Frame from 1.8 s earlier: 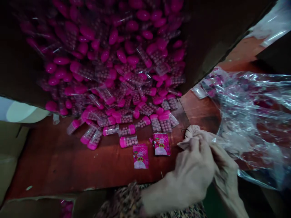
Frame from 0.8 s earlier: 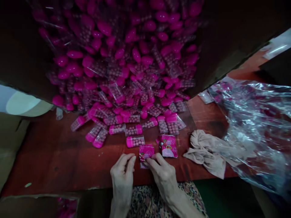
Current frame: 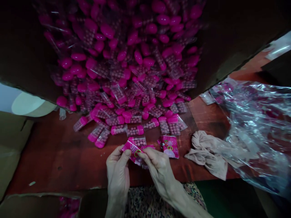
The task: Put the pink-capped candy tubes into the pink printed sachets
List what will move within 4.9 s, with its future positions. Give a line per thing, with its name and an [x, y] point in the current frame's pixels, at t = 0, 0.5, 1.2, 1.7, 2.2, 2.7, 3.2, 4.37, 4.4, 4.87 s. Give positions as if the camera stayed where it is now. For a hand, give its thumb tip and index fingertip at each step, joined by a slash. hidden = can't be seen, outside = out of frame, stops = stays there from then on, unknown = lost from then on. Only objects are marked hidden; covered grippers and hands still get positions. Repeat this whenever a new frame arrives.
pink printed sachet: [135, 153] [115, 150] [125, 139] [131, 138] [130, 135] [130, 134] [132, 135] [139, 135] [139, 135] [136, 137]
pink-capped candy tube: [137, 142] [136, 142] [142, 148] [145, 147] [146, 147] [146, 145] [145, 145] [148, 148] stops
left hand: [132, 148]/[130, 147] [111, 145]/[110, 144] [121, 133]/[121, 132] [131, 134]/[128, 133] [132, 133]/[129, 130] [132, 134]/[138, 135] [137, 139]/[144, 135] [145, 143]/[151, 137] [143, 142]/[149, 137] [140, 143]/[145, 139]
right hand: [140, 152]/[139, 164] [138, 146]/[139, 137] [141, 148]/[144, 142] [142, 148]/[148, 143] [145, 147]/[150, 143] [145, 145]/[150, 141] [141, 147]/[150, 142] [141, 153]/[141, 150] [141, 152]/[141, 149] [140, 154]/[139, 148]

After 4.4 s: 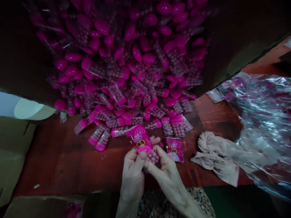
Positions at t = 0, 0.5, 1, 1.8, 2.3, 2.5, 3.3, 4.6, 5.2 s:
pink printed sachet: [140, 139] [136, 141] [136, 142] [133, 141] [131, 146] [129, 147] [129, 147] hidden [138, 157]
pink-capped candy tube: [150, 153] [148, 154] [146, 157] [146, 155] [144, 160] [143, 160] [142, 162] hidden [140, 178]
left hand: [144, 148]/[150, 141] [141, 148]/[146, 143] [142, 149]/[146, 143] [136, 149]/[146, 143] [132, 146]/[147, 147] [126, 148]/[144, 145] [131, 151]/[145, 147] unknown
right hand: [142, 158]/[142, 154] [141, 161]/[140, 152] [144, 166]/[142, 155] [145, 164]/[140, 156] [142, 166]/[137, 159] [141, 166]/[138, 170] [140, 168]/[137, 156] [142, 157]/[138, 162] [139, 143]/[144, 149]

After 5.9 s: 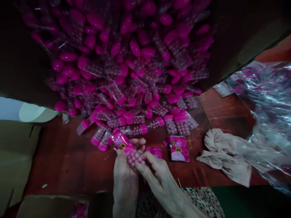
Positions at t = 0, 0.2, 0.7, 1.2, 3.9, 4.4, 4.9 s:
pink printed sachet: [121, 143] [123, 145] [128, 151] [127, 150] hidden hidden hidden
pink-capped candy tube: [134, 157] [136, 158] [140, 160] [142, 160] hidden hidden hidden
crumpled beige cloth: [227, 155] [227, 155] [227, 155] [227, 155] [227, 155] [244, 156] [243, 161]
left hand: [120, 146]/[134, 142] [130, 148]/[138, 145] [137, 157]/[146, 157] [130, 151]/[139, 150] unknown
right hand: [138, 163]/[135, 165] [141, 163]/[136, 161] [145, 167]/[137, 163] [142, 165]/[141, 166] [189, 157]/[184, 155] [239, 170]/[233, 157] [244, 172]/[237, 159]

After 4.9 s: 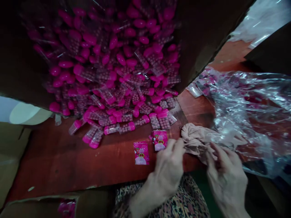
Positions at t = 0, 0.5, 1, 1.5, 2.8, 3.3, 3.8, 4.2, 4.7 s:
pink printed sachet: [141, 153] [141, 152] [138, 150] [125, 140] [108, 137] [110, 129] [116, 128] [120, 124] [123, 121]
pink-capped candy tube: [127, 127] [127, 127] [127, 127] [127, 127] [127, 132] [125, 141] [130, 138] [127, 137] [131, 135]
right hand: [205, 150]/[203, 143] [145, 155]/[142, 156] [141, 156]/[143, 143] [127, 144]/[130, 148] [129, 134]/[130, 123] [124, 145]/[127, 130] [130, 141]/[131, 127] stops

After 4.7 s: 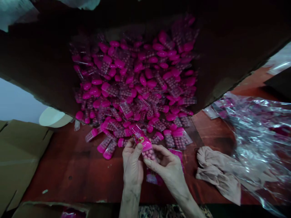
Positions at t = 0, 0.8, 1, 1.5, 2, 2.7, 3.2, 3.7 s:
pink printed sachet: [140, 138] [140, 140] [141, 139] [141, 141] [134, 141] [136, 139] [134, 144] [142, 150]
left hand: [142, 141]/[139, 137] [139, 146]/[144, 142] [145, 144]/[148, 141] [144, 147]/[146, 143] [137, 146]/[140, 142] [139, 146]/[146, 144] [133, 149]/[143, 146] [143, 156]/[148, 149]
right hand: [146, 159]/[147, 146] [146, 160]/[147, 149] [147, 159]/[151, 148] [147, 160]/[150, 153] [144, 159]/[146, 155] [147, 158]/[147, 165] [144, 161]/[144, 168] [146, 162]/[145, 169]

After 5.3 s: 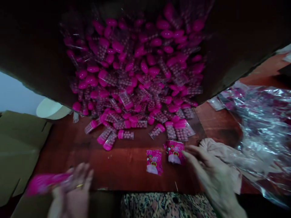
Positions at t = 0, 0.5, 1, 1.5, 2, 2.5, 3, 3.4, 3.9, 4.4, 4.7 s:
pink printed sachet: [154, 162] [154, 162] [154, 162] [154, 162] [154, 161] [151, 160] [153, 158] [155, 152] [152, 151] [150, 149] [147, 150]
crumpled beige cloth: [222, 157] [226, 160] [229, 161] [223, 164] stops
right hand: [186, 153]/[183, 148] [217, 173]/[214, 159] [229, 173]/[222, 163] [161, 167]/[157, 161] [156, 161]/[151, 162] [155, 164]/[154, 152] [156, 158]/[159, 170] [160, 153]/[159, 163] [157, 153]/[154, 156] [157, 155]/[155, 151] [159, 154]/[154, 152]

